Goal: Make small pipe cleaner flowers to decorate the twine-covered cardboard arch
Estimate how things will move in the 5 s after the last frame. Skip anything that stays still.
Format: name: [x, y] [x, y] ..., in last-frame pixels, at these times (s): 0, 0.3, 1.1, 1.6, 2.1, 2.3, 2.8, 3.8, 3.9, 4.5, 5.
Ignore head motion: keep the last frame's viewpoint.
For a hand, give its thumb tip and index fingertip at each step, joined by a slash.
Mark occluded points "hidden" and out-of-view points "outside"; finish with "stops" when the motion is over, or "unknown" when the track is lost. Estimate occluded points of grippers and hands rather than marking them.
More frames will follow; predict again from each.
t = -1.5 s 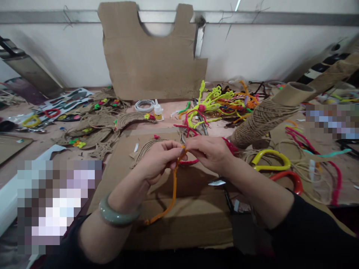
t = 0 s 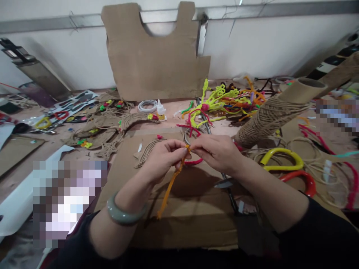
orange pipe cleaner: [179, 168] [185, 153] [187, 159] [184, 160] [185, 149] [180, 156] [186, 151] [187, 149] [187, 148] [186, 143] [185, 143]
left hand: [190, 150]/[189, 152] [188, 151]/[188, 151] [188, 145]/[186, 146] [189, 147]/[188, 149] [189, 146]/[185, 147] [192, 148]/[188, 151] [192, 155]/[189, 154] [190, 152]/[189, 152] [188, 152]/[189, 150] [186, 144]/[187, 143] [189, 149]/[186, 136]
right hand: [194, 149]/[191, 152] [192, 147]/[193, 152] [192, 150]/[190, 152] [193, 149]/[191, 151] [191, 147]/[190, 148] [193, 148]/[187, 149] [197, 151]/[194, 154] [196, 152]/[191, 155] [195, 150]/[192, 153] [185, 154]/[182, 148] [186, 151]/[191, 156]

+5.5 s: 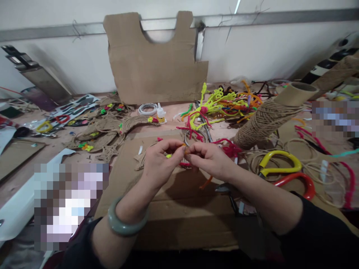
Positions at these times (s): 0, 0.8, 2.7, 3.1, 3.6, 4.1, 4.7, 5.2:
orange pipe cleaner: [186, 149] [184, 147] [196, 144] [198, 142] [195, 143] [207, 150] [217, 162] [199, 152]
large scissors with yellow and red handles: [272, 174] [272, 174] [261, 179] [269, 187] [269, 207] [276, 216] [297, 224] [263, 189]
left hand: [185, 148]/[185, 148] [187, 149]/[185, 144] [189, 148]/[187, 145] [193, 149]/[189, 147] [193, 148]/[189, 146] [204, 157]/[199, 154] [222, 164]/[215, 162] [204, 157]/[199, 152]
right hand: [185, 157]/[186, 161] [187, 153]/[190, 157] [277, 182]/[254, 168] [280, 188]/[259, 172] [248, 204]/[237, 179] [247, 212]/[236, 187] [262, 213]/[254, 194] [253, 167]/[243, 162]

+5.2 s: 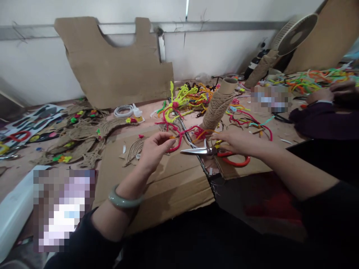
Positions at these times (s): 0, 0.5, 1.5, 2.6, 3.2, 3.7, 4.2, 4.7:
large scissors with yellow and red handles: [217, 152] [216, 142] stops
left hand: [177, 140]/[173, 138] [172, 140]/[170, 139] [169, 141]/[170, 138] [166, 139]/[167, 140] [166, 141]/[168, 141] [166, 140]/[167, 141] [168, 140]/[167, 137] [167, 139]/[165, 137]
right hand: [214, 142]/[208, 140] [202, 137]/[198, 139] [169, 131]/[172, 135] [170, 138]/[167, 140] [171, 138]/[170, 139] [170, 138]/[168, 142] [171, 138]/[173, 142] [171, 140]/[171, 143]

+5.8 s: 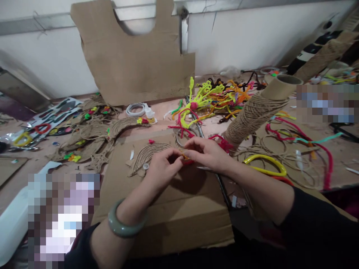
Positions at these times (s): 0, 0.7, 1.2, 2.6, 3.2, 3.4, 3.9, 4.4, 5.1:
orange pipe cleaner: [185, 156] [183, 151] stops
left hand: [182, 158]/[184, 160] [183, 157]/[183, 156] stops

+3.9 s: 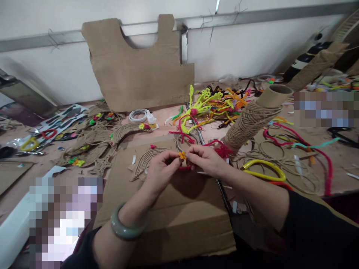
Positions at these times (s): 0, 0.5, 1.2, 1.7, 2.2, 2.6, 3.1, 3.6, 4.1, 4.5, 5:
left hand: [182, 160]/[182, 159] [182, 159]/[181, 157] [182, 159]/[184, 158] [184, 159]/[184, 159] [183, 157]/[181, 158] [184, 160]/[183, 160] [185, 160]/[186, 159] [185, 160]/[186, 161] [185, 160]/[187, 162] [185, 161]/[186, 162] [186, 163]/[185, 168]
right hand: [185, 156]/[187, 161] [187, 155]/[187, 157] [187, 158]/[186, 159] [188, 158]/[186, 161] [188, 158]/[187, 157] [187, 161]/[185, 160] [189, 160]/[186, 159] [188, 160]/[186, 160] [189, 160]/[187, 161] [189, 160]/[187, 161] [190, 163]/[187, 164]

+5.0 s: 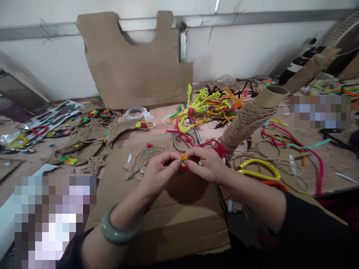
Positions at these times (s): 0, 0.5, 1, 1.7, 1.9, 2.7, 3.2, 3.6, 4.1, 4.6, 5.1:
left hand: [182, 161]/[182, 166] [183, 160]/[178, 160] [186, 168]/[179, 161] [180, 156]/[177, 163] [183, 159]/[182, 163] [181, 160]/[182, 163] [178, 161]/[183, 163] [180, 162]/[185, 165] [180, 162]/[184, 164] [175, 159]/[179, 163] [177, 159]/[180, 160]
right hand: [187, 162]/[183, 163] [187, 160]/[184, 162] [187, 167]/[185, 170] [188, 158]/[187, 159] [188, 158]/[186, 160] [186, 160]/[181, 164] [185, 158]/[183, 160] [185, 157]/[183, 160] [186, 162]/[182, 162] [183, 161]/[183, 157] [187, 158]/[184, 159]

